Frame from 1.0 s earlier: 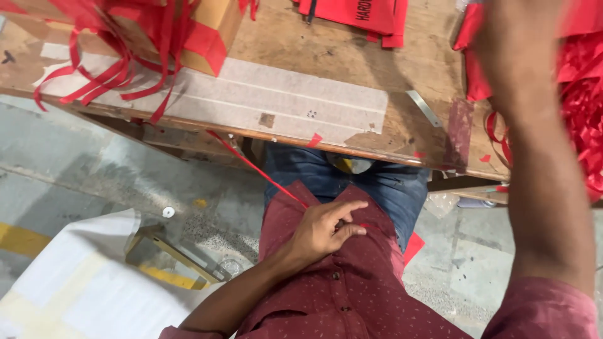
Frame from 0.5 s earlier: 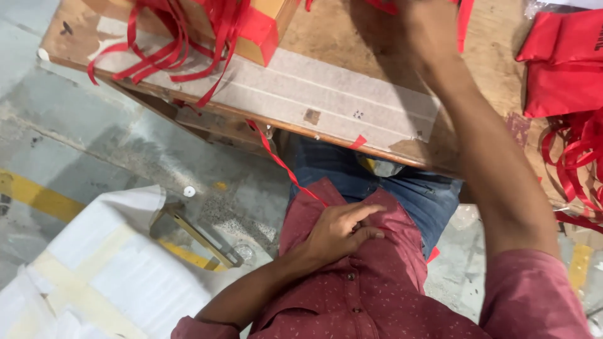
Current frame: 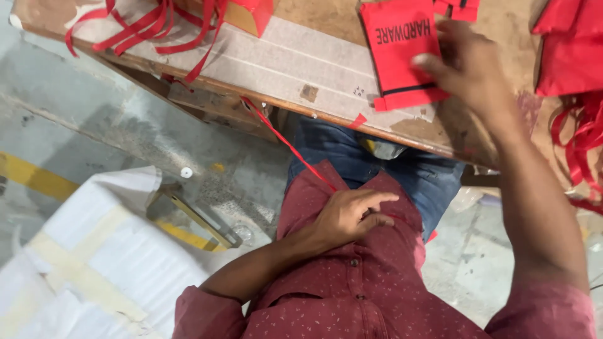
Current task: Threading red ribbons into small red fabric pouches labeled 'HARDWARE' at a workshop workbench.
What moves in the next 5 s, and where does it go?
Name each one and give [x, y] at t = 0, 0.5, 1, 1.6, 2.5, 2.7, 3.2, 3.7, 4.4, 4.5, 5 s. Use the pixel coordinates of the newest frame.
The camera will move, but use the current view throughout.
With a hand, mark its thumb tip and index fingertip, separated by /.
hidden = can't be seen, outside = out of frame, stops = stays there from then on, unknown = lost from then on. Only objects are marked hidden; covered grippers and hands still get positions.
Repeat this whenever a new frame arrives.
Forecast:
red HARDWARE fabric pouch: [403, 51] [382, 77] [399, 90] [413, 78] [401, 111] [402, 112] [397, 110] [397, 113] stops
long red ribbon: [296, 153] [301, 161] [323, 158] [344, 151] [331, 143] [332, 143] [327, 143] [326, 146] [326, 150] [326, 150] [315, 153]
left hand: [390, 225]/[395, 199] [390, 203]/[390, 179] [408, 191]/[394, 152] [405, 150]/[429, 139] [389, 171]/[391, 160] [390, 171]/[392, 162] [385, 167]/[387, 162] [386, 170]/[387, 164] [387, 173]/[388, 165] [386, 174]/[388, 164] [386, 166]/[390, 164]
right hand: [423, 61]/[440, 27] [415, 114]/[417, 74] [416, 196]/[412, 188] [447, 186]/[442, 185] [422, 174]/[416, 171] [419, 174]/[414, 171] [411, 187]/[410, 193] [403, 184]/[401, 188] [405, 181]/[404, 173] [405, 180]/[406, 173] [400, 177]/[411, 170]

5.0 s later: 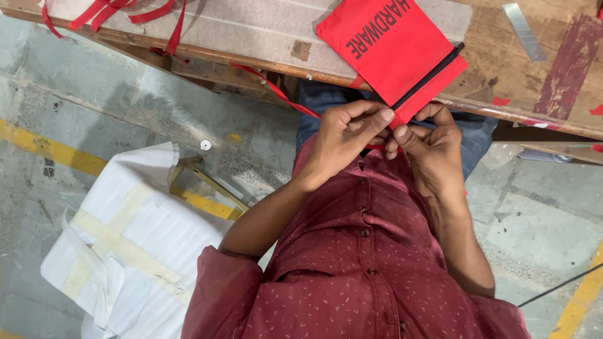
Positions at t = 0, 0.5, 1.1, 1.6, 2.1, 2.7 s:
red HARDWARE fabric pouch: [392, 51] [391, 48] [392, 42] [373, 134] [371, 115] [390, 111]
long red ribbon: [303, 109] [313, 97] [299, 117] [293, 131] [306, 119] [316, 105]
left hand: [383, 114]/[390, 111] [371, 118]/[373, 111] [387, 138]/[382, 120] [380, 179]/[390, 177] [401, 146]/[411, 137] [405, 144]/[414, 131]
right hand: [401, 125]/[416, 115] [390, 130]/[417, 115] [403, 121]/[408, 110] [408, 188]/[418, 182] [412, 163]/[421, 150] [423, 153]/[424, 132]

